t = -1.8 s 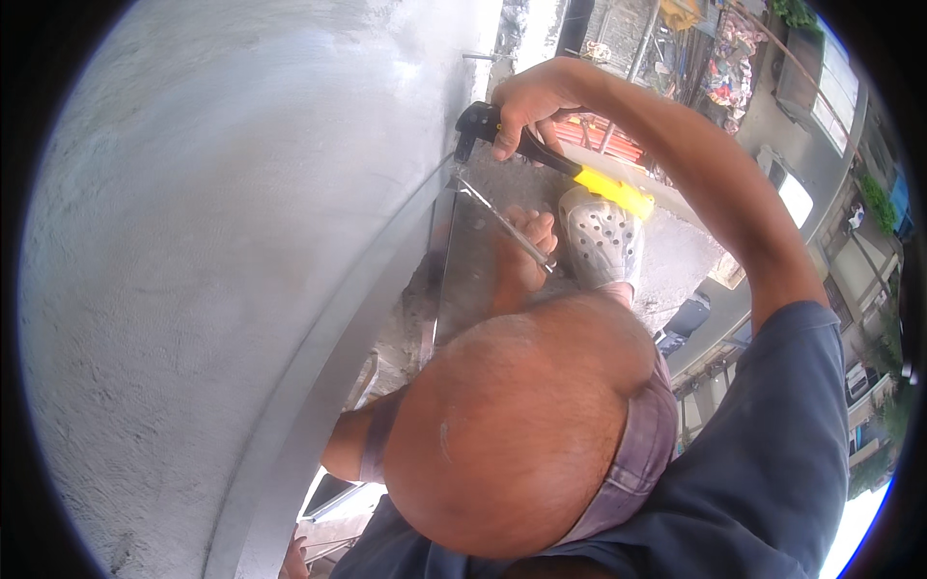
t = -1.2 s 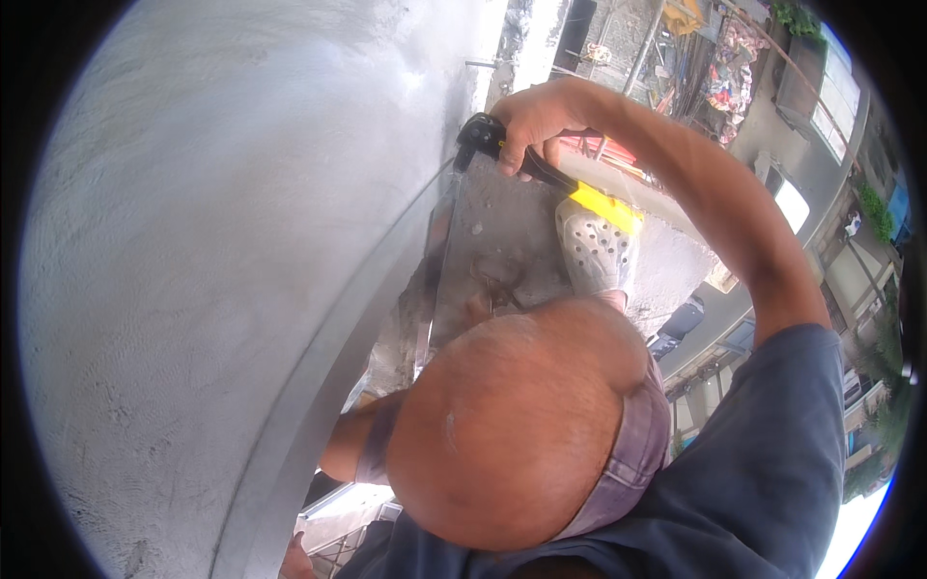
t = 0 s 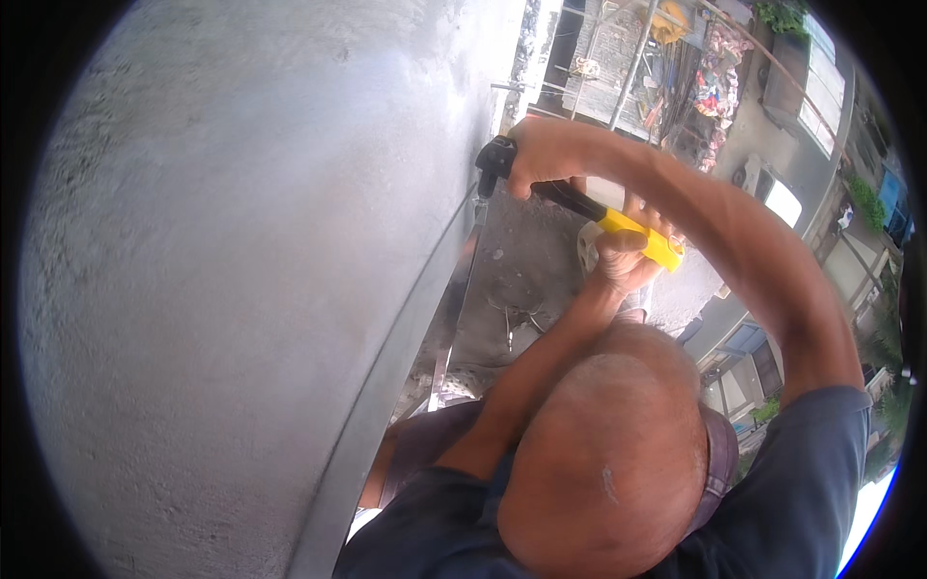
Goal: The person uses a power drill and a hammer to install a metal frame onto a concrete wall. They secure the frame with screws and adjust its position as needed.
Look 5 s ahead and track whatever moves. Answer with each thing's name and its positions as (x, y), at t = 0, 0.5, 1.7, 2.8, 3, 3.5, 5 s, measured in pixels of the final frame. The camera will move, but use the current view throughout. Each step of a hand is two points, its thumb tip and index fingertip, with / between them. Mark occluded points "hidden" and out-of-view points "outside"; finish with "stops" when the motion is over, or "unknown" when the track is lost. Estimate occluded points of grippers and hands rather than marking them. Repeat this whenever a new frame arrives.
left hand: (638, 241)/(654, 176) (634, 226)/(649, 204) (591, 237)/(655, 183) (614, 228)/(611, 238) (611, 224)/(609, 242) (613, 223)/(613, 241) (568, 229)/(606, 175)
right hand: (525, 188)/(511, 174) (535, 203)/(553, 186) (553, 213)/(527, 190) (568, 161)/(572, 143) (560, 168)/(566, 144) (556, 154)/(565, 141) (546, 202)/(554, 176)

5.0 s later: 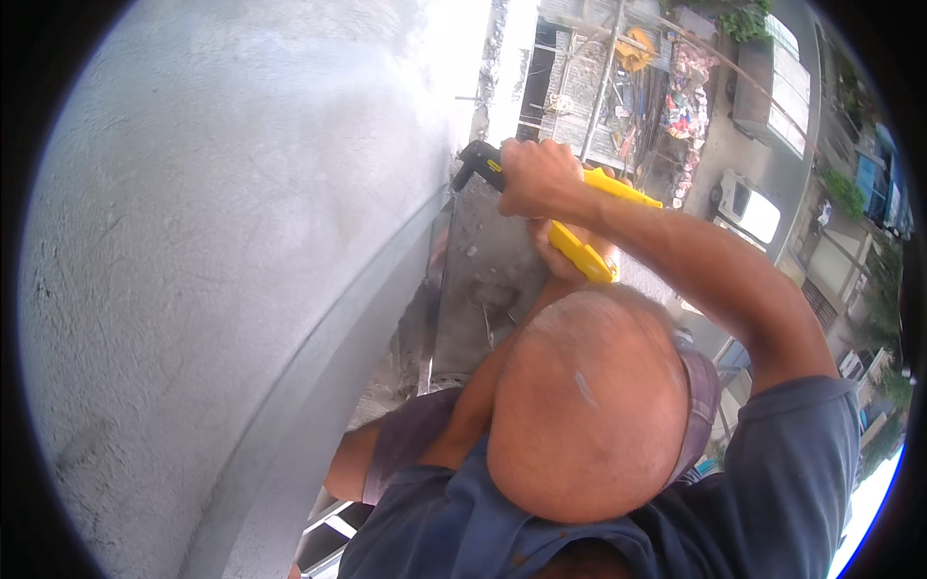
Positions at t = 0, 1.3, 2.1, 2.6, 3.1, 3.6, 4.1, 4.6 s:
black rivet gun with yellow handles: (539, 200) (561, 208) (559, 203) (546, 181) (529, 205) (508, 235) (481, 362) (367, 391)
left hand: (537, 210)/(564, 166) (439, 259)/(443, 248) (455, 240)/(458, 236) (462, 221)/(485, 214) (432, 350)/(418, 313) (302, 449)/(284, 410) (452, 370)/(453, 356) (505, 355)/(501, 341)
right hand: (519, 196)/(524, 176) (553, 224)/(570, 187) (554, 227)/(566, 187) (555, 215)/(565, 172) (561, 215)/(552, 176) (550, 251)/(510, 215) (489, 382)/(468, 337) (383, 410)/(355, 376)

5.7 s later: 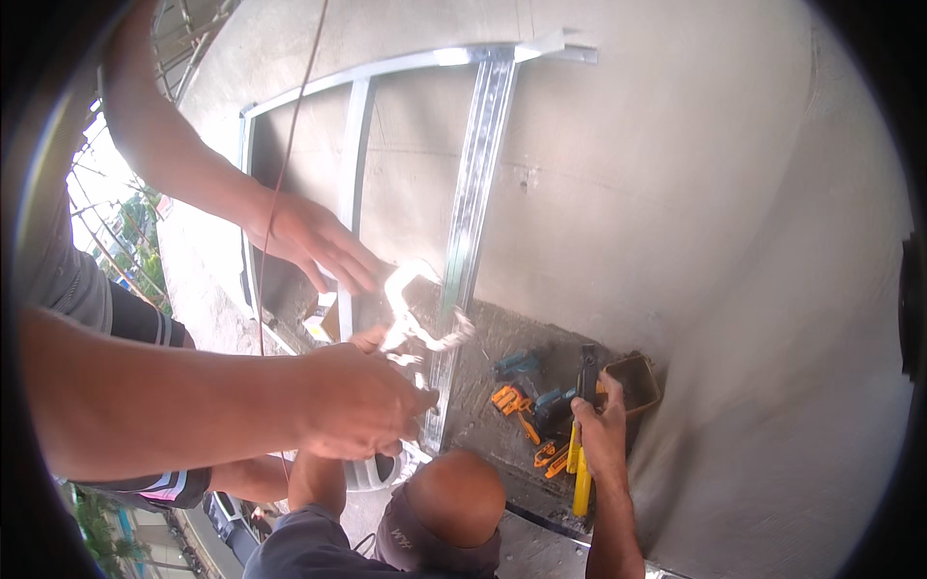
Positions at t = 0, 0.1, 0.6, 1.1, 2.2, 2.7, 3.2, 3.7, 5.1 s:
black rivet gun with yellow handles: (585, 413) (591, 409) (583, 402) (592, 376) (568, 348) (579, 343) (547, 366) (551, 389) (597, 360)
silver locking C-clamp pliers: (411, 330) (399, 301) (348, 217) (576, 77) stops
left hand: (397, 356)/(430, 353) (375, 318)/(425, 351) (364, 283)/(401, 278) (582, 318)/(582, 294) (545, 257)/(558, 268) (561, 343)/(561, 354) (538, 369)/(538, 377) (545, 388)/(548, 382) (576, 375)/(577, 373)
right hand: (584, 401)/(607, 372) (581, 398)/(605, 369) (581, 389)/(604, 361) (605, 375)/(597, 364) (565, 417)/(567, 362) (572, 391)/(574, 366) (558, 395)/(570, 381) (546, 410)/(566, 405) (604, 397)/(618, 376)

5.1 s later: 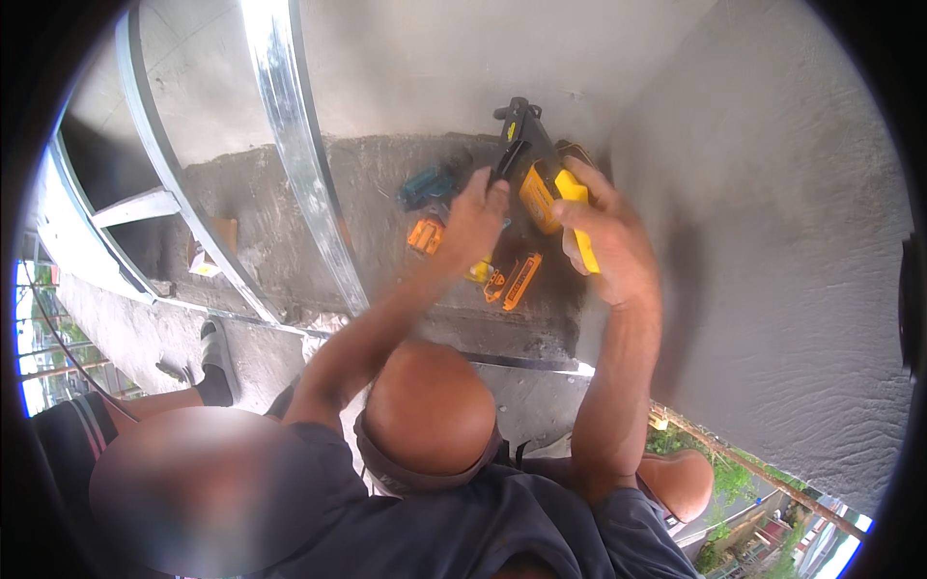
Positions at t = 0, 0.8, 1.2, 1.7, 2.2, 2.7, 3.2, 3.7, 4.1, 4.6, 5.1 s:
black rivet gun with yellow handles: (524, 162) (520, 172) (523, 205) (544, 196) (547, 202) (551, 219) (562, 244) (539, 242) (514, 253) (489, 269) (489, 269)
teal cordless drill: (435, 191) (435, 191) (435, 191) (435, 191) (435, 191) (435, 191) (435, 191) (435, 191) (443, 212) (443, 215) (465, 183)
left hand: (500, 186)/(500, 183) (493, 195)/(490, 188) (494, 211)/(504, 214) (506, 206)/(509, 213) (493, 163)/(490, 133) (457, 149)/(459, 146) (457, 273)/(472, 249) (451, 268)/(456, 245) (450, 242)/(474, 215) (430, 240)/(461, 210) (461, 229)/(499, 218)
right hand: (555, 210)/(560, 176) (549, 218)/(542, 205) (531, 229)/(533, 233) (527, 233)/(531, 233) (592, 261)/(580, 256) (603, 277)/(589, 264) (555, 278)/(562, 256) (501, 281)/(527, 260) (520, 268)/(536, 245) (537, 232)/(549, 221) (510, 183)/(509, 188)

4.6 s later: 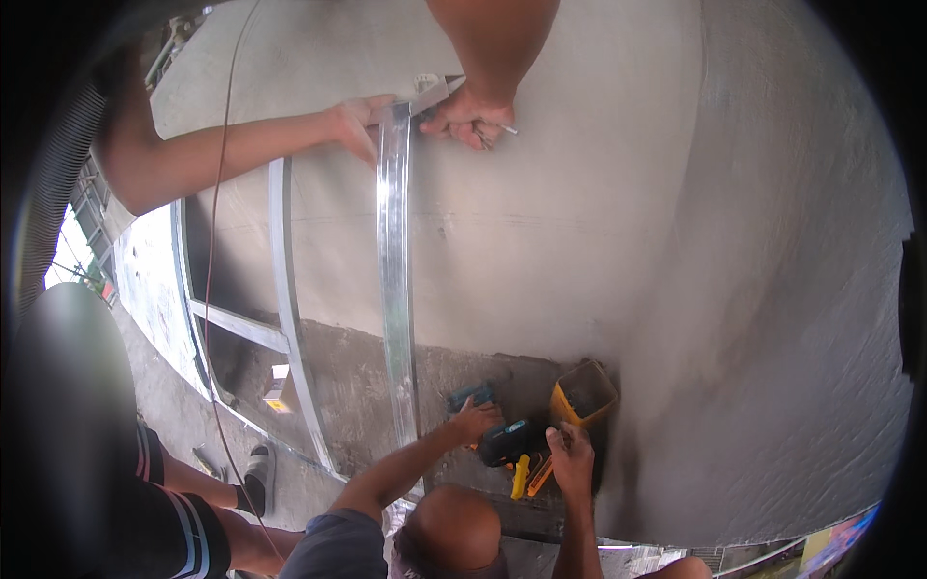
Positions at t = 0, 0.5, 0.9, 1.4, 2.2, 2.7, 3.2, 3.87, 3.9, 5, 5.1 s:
teal cordless drill: (487, 420) (502, 396) (547, 396) (591, 392) (619, 387) (640, 395) (622, 336) (482, 52) (483, 48) (436, 76) (438, 77)
left hand: (474, 439)/(502, 418) (498, 430)/(526, 423) (541, 431)/(544, 430) (449, 274)/(444, 238) (414, 243)/(378, 219) (421, 252)/(386, 228) (430, 317)/(398, 290) (433, 326)/(404, 309) (427, 311)/(401, 299) (405, 195)/(426, 226) (404, 188)/(425, 222)
right hand: (551, 431)/(564, 425) (533, 396)/(535, 401) (559, 382)/(545, 390) (572, 391)/(567, 381) (593, 387)/(603, 360) (618, 404)/(623, 375) (618, 394)/(618, 371) (503, 102)/(497, 112) (495, 91)/(491, 105) (435, 93)/(444, 109) (435, 93)/(444, 112)

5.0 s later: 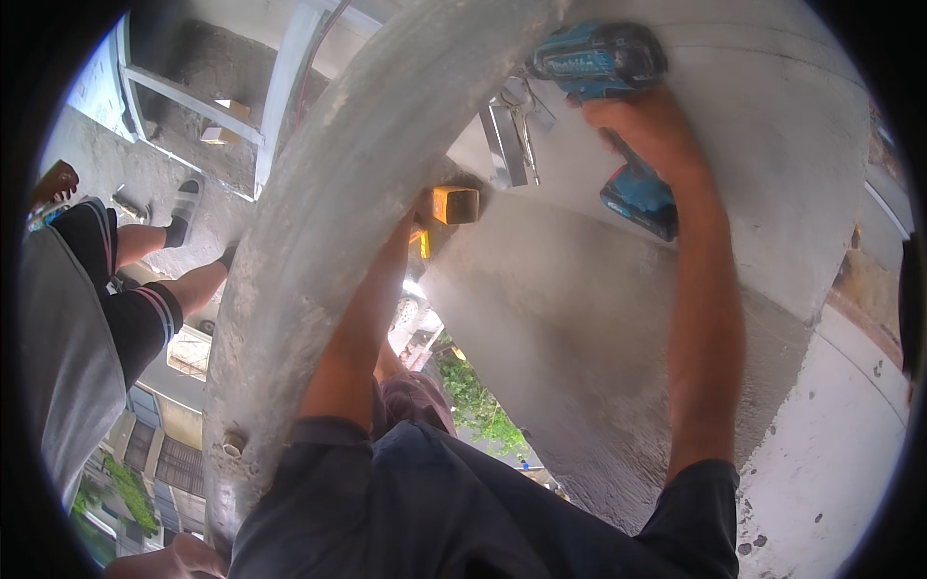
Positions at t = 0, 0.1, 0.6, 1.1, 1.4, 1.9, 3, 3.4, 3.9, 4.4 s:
teal cordless drill: (616, 90) (616, 89) (615, 92) (632, 126) (635, 125) (639, 128) (649, 133) (645, 131) (626, 127) (639, 114)
left hand: (473, 76)/(466, 86) (478, 74)/(469, 86) (474, 69)/(476, 80) (468, 74)/(464, 79) (464, 72)/(460, 78) (468, 70)/(472, 69) (470, 71)/(483, 77) (467, 70)/(480, 76) (472, 70)/(482, 71) (472, 70)/(471, 78)
right hand: (595, 110)/(584, 103) (595, 107)/(582, 100) (590, 102)/(580, 96) (584, 85)/(599, 90) (579, 81)/(595, 88) (576, 77)/(587, 81) (583, 81)/(596, 84) (580, 79)/(593, 82) (563, 83)/(572, 83) (580, 69)/(585, 66)

